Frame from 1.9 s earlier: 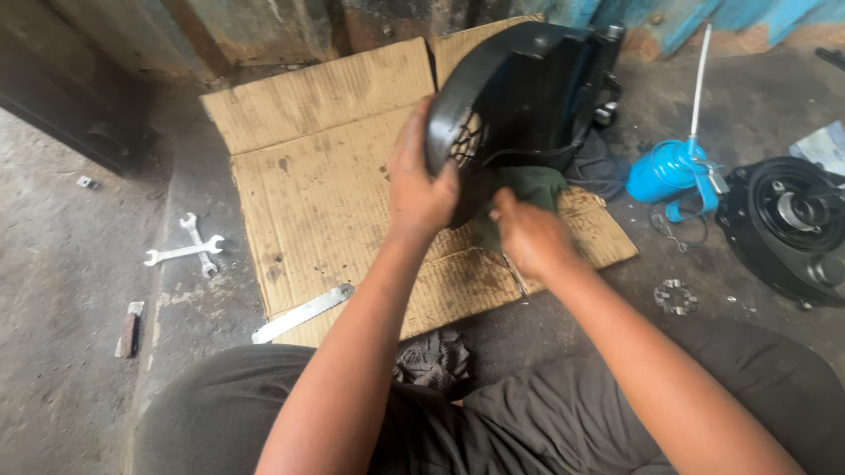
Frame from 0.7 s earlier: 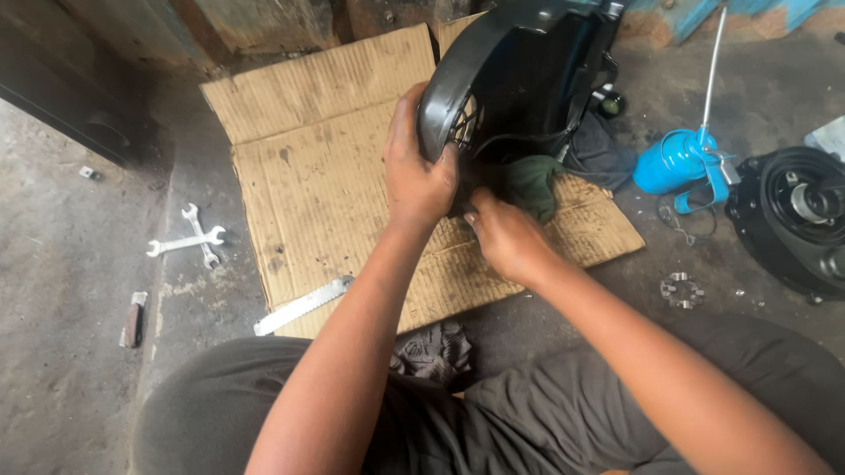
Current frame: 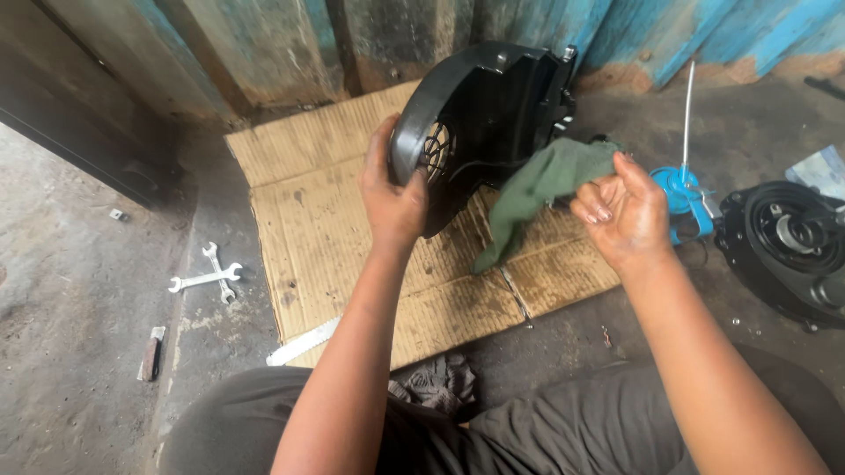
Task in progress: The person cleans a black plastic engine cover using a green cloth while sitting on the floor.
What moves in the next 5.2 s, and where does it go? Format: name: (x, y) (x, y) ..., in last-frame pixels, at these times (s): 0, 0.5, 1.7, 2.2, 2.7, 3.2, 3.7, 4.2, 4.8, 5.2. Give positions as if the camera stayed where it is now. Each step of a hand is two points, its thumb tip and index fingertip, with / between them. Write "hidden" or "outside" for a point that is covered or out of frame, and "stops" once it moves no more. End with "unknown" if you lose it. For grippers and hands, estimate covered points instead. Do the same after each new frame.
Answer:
black plastic engine cover: (482, 121) (510, 82) (583, 175) (566, 171) (546, 157) (473, 125) (437, 157) (451, 177) (456, 181) (432, 196)
green cloth: (541, 187) (516, 214) (511, 209) (506, 220) (493, 219) (515, 236) (537, 228) (568, 206) (588, 210) (549, 187)
left hand: (416, 171)/(393, 117) (369, 145)/(369, 104) (397, 172)/(411, 148) (402, 185)/(424, 160) (400, 185)/(413, 161) (333, 139)/(343, 101) (306, 134)/(313, 96) (333, 142)/(343, 124) (327, 150)/(309, 118) (529, 198)/(525, 184)
right hand: (620, 154)/(615, 171) (571, 176)/(562, 180) (576, 191)/(570, 189) (566, 189)/(560, 188) (541, 204)/(535, 205) (579, 189)/(581, 189) (596, 172)/(600, 170) (595, 170)/(593, 163) (604, 165)/(583, 165) (569, 164)/(548, 166)

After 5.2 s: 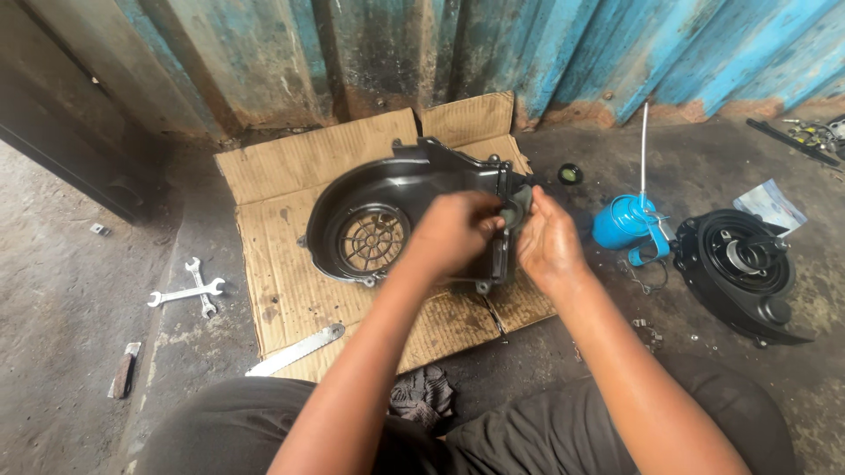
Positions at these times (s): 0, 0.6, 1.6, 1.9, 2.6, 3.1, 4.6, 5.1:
black plastic engine cover: (409, 214) (396, 224) (425, 232) (430, 235) (430, 235) (411, 236) stops
green cloth: (518, 207) (499, 217) (227, 134) (278, 148) (606, 226) (471, 249) (475, 253) (462, 260)
left hand: (499, 217)/(495, 204) (470, 241)/(474, 227) (151, 116)/(175, 120) (226, 113)/(217, 109) (333, 209)/(287, 199) (335, 190)/(337, 172) (467, 334)/(467, 298) (468, 324)/(459, 289)
right hand: (535, 187)/(517, 189) (492, 217)/(490, 219) (517, 250)/(526, 241) (530, 214)/(540, 211) (600, 190)/(607, 156) (483, 258)/(468, 239) (479, 267)/(476, 244) (469, 271)/(460, 261)

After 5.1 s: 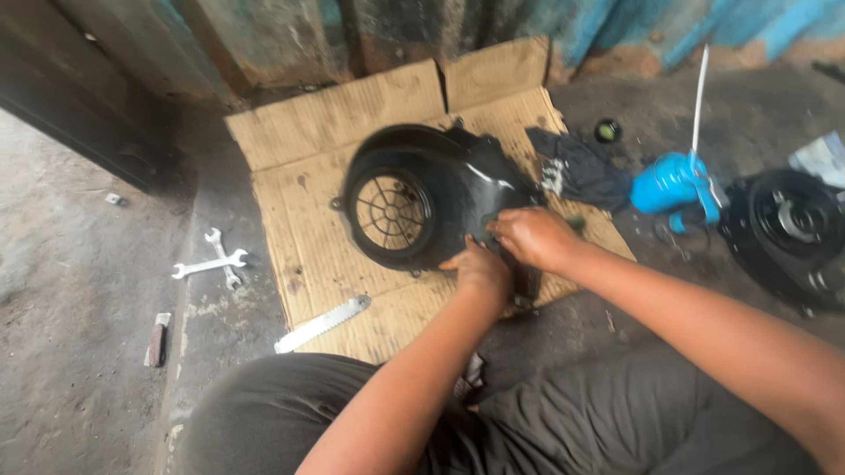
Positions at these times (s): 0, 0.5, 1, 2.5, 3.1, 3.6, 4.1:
black plastic engine cover: (438, 205) (445, 200) (443, 198) (451, 202) (446, 185) (435, 213) (457, 195)
green cloth: (499, 227) (557, 226) (552, 221) (545, 221) (524, 210) (505, 211) (488, 212)
left hand: (502, 293)/(492, 256) (496, 283)/(499, 260) (504, 304)/(484, 275) (501, 306)/(493, 281) (493, 302)/(483, 273) (461, 283)/(462, 267) (472, 298)/(470, 281)
right hand: (506, 239)/(496, 228) (506, 252)/(493, 243) (484, 230)/(478, 223) (490, 235)/(474, 225) (520, 240)/(508, 227) (424, 158)/(414, 148) (487, 169)/(487, 168)

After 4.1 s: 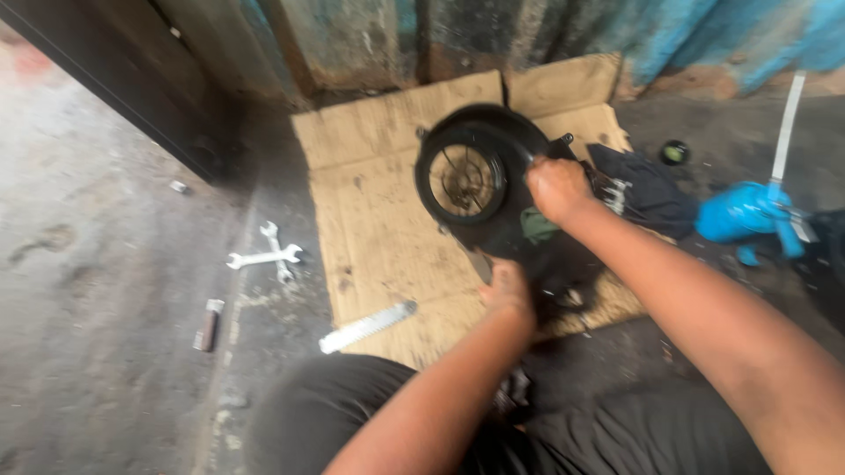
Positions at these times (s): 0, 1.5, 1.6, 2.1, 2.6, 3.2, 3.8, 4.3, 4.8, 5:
black plastic engine cover: (504, 205) (528, 185) (516, 188) (519, 202) (520, 204) (528, 206) (577, 197) (532, 202) (521, 203) (521, 221)
green cloth: (537, 224) (517, 253) (539, 230) (598, 191) (516, 252) (598, 238) (601, 231) (603, 227) (595, 247) (592, 254)
left hand: (517, 312)/(515, 294) (475, 166)/(483, 135) (477, 139)/(471, 139) (486, 146)/(478, 136) (474, 164)/(462, 143) (478, 158)/(463, 144) (516, 177)/(501, 158) (475, 186)/(461, 167) (473, 195)/(466, 185) (465, 170)/(459, 180)
right hand: (540, 181)/(540, 180) (568, 222)/(565, 224) (604, 204)/(599, 206) (589, 223)/(582, 200) (524, 287)/(511, 289) (539, 240)/(551, 221) (553, 230)/(554, 229) (557, 199)/(556, 206) (555, 184)/(552, 184) (536, 227)/(535, 237)

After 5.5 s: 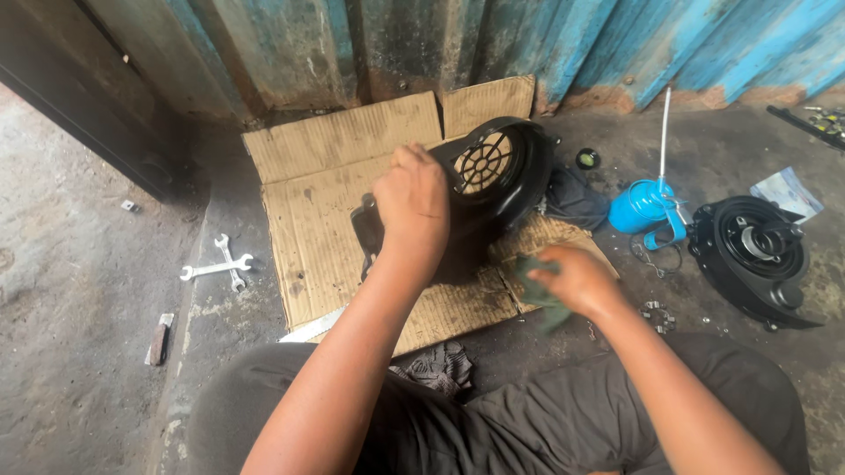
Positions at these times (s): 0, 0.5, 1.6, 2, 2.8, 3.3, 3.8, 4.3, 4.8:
black plastic engine cover: (462, 198) (452, 198) (454, 190) (457, 190) (491, 170) (485, 176) (485, 180) (474, 205) (484, 202)
green cloth: (539, 288) (554, 255) (508, 257) (519, 225) (528, 220) (531, 232) (534, 244) stops
left hand: (416, 168)/(408, 151) (406, 161)/(395, 139) (414, 169)/(399, 155) (415, 168)/(400, 157) (449, 178)/(439, 140) (444, 186)/(431, 149) (439, 178)/(436, 136) (479, 304)/(469, 276) (480, 318)/(464, 252)
right hand: (528, 274)/(538, 256) (576, 223)/(582, 205) (516, 218)/(520, 209) (472, 224)/(471, 222) (487, 241)/(485, 236) (501, 237)/(500, 235) (465, 256)/(469, 246) (473, 255)/(461, 243) (534, 226)/(535, 220)

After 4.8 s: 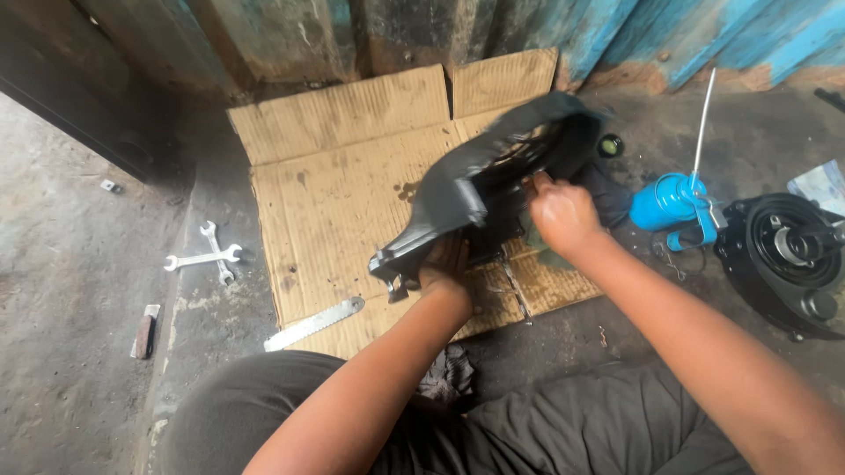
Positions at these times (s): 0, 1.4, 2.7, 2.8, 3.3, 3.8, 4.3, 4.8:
black plastic engine cover: (486, 187) (492, 182) (501, 184) (497, 179) (500, 180) (515, 180) (501, 176) (507, 176)
green cloth: (539, 237) hidden hidden hidden (561, 259) (600, 268) (533, 256) (540, 256)
left hand: (477, 313)/(462, 241) (442, 308)/(444, 233) (487, 304)/(468, 239) (489, 306)/(469, 243) (493, 293)/(478, 228) (479, 300)/(454, 240) (479, 295)/(455, 236) (496, 296)/(468, 232)
right hand: (540, 215)/(540, 209) (526, 230)/(527, 230) (514, 242)/(516, 241) (495, 249)/(492, 247) (489, 245)/(491, 241) (526, 253)/(532, 247) (549, 236)/(552, 236) (562, 236)/(565, 236)

